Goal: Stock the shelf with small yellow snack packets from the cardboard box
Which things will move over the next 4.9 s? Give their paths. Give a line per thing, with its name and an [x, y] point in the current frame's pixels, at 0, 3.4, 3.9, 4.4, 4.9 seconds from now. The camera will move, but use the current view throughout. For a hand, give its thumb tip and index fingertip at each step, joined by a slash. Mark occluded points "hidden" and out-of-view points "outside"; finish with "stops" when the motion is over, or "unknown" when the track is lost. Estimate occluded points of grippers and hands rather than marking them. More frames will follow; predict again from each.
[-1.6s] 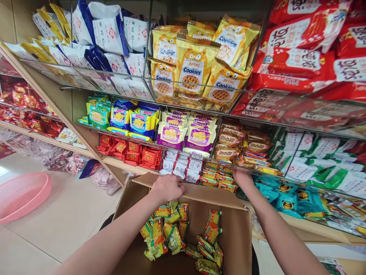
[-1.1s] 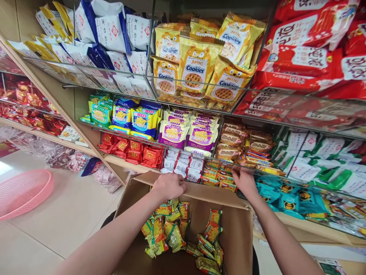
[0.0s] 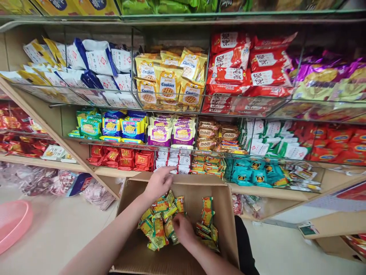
small yellow snack packet: [170, 228] [223, 165] [224, 167] hidden hidden
right hand: [176, 224]/[173, 221] [227, 170]/[223, 166] [224, 169]/[225, 162] [207, 215]/[201, 210] [170, 220]/[172, 207]

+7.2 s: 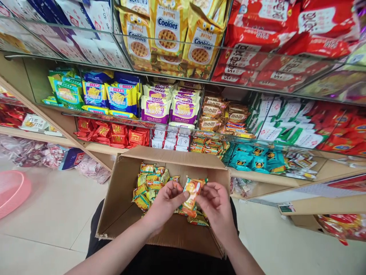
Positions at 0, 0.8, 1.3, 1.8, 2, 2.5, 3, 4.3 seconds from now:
small yellow snack packet: [192, 194] [221, 148] [214, 149] [214, 148] [215, 148] hidden hidden hidden
small yellow snack packet: hidden hidden hidden hidden hidden hidden [164, 183] [242, 166]
left hand: [191, 194]/[182, 193] [197, 153]/[203, 147] [204, 149]/[210, 141] [209, 150]/[212, 143] [206, 153]/[207, 148] [152, 150]/[151, 149] [147, 148]/[149, 146] [164, 152]/[162, 154]
right hand: [197, 200]/[203, 187] [224, 151]/[226, 145] unknown

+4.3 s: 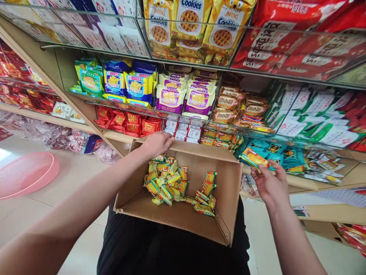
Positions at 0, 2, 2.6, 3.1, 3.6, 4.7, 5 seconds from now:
small yellow snack packet: [255, 159] [221, 138] hidden hidden hidden hidden hidden
small yellow snack packet: hidden hidden hidden hidden hidden [186, 187] [201, 185]
left hand: [176, 140]/[173, 142] [171, 141]/[168, 146] [170, 142]/[167, 146] [170, 141]/[167, 146] [169, 140]/[168, 145] [190, 199]/[191, 168] [204, 199]/[208, 168]
right hand: [257, 163]/[268, 159] [226, 139]/[227, 138] [189, 185]/[182, 182] [165, 174]/[163, 166] [167, 174]/[163, 169] [191, 185]/[188, 181] [212, 189]/[206, 178]

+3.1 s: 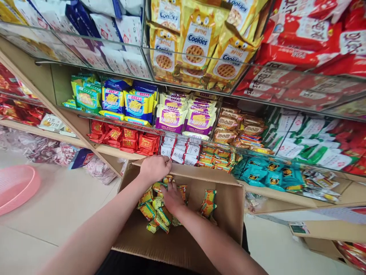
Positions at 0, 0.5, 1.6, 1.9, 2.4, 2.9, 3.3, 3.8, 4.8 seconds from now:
small yellow snack packet: hidden hidden [190, 219] [208, 218] [226, 160] hidden hidden hidden hidden
left hand: [170, 161]/[167, 165] [170, 160]/[167, 164] [195, 235]/[194, 194] [212, 238]/[213, 196] [185, 179]/[195, 174] stops
right hand: [163, 195]/[161, 186] [166, 196]/[162, 189] [196, 217]/[191, 209] [220, 224]/[212, 208] [232, 164]/[233, 160] unknown

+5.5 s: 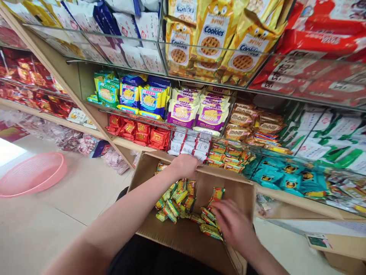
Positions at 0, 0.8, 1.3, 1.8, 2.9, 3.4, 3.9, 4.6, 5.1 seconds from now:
small yellow snack packet: hidden [202, 206] [207, 194] [268, 174] hidden hidden hidden hidden hidden
small yellow snack packet: hidden hidden hidden hidden hidden hidden [189, 188] [194, 202] [199, 227]
left hand: [195, 174]/[200, 169] [205, 185]/[208, 178] [205, 191]/[202, 185] [200, 169]/[200, 163] [188, 154]/[185, 155] [189, 157]/[185, 157] [189, 159]/[184, 159] [190, 201]/[191, 199] [203, 224]/[199, 212]
right hand: [217, 209]/[212, 200] [206, 215]/[205, 197] [215, 201]/[209, 194] [273, 182]/[268, 176] [237, 155]/[237, 154] [193, 204]/[191, 196] [190, 191]/[194, 184] [207, 208]/[205, 210] [207, 209]/[203, 207]

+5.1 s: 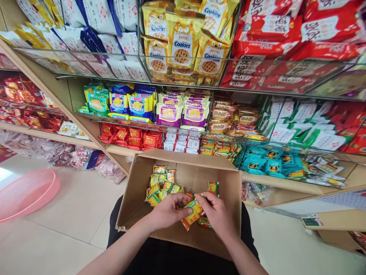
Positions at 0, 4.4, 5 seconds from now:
left hand: [195, 209]/[192, 201] [182, 157]/[183, 157] [183, 157]/[181, 160]

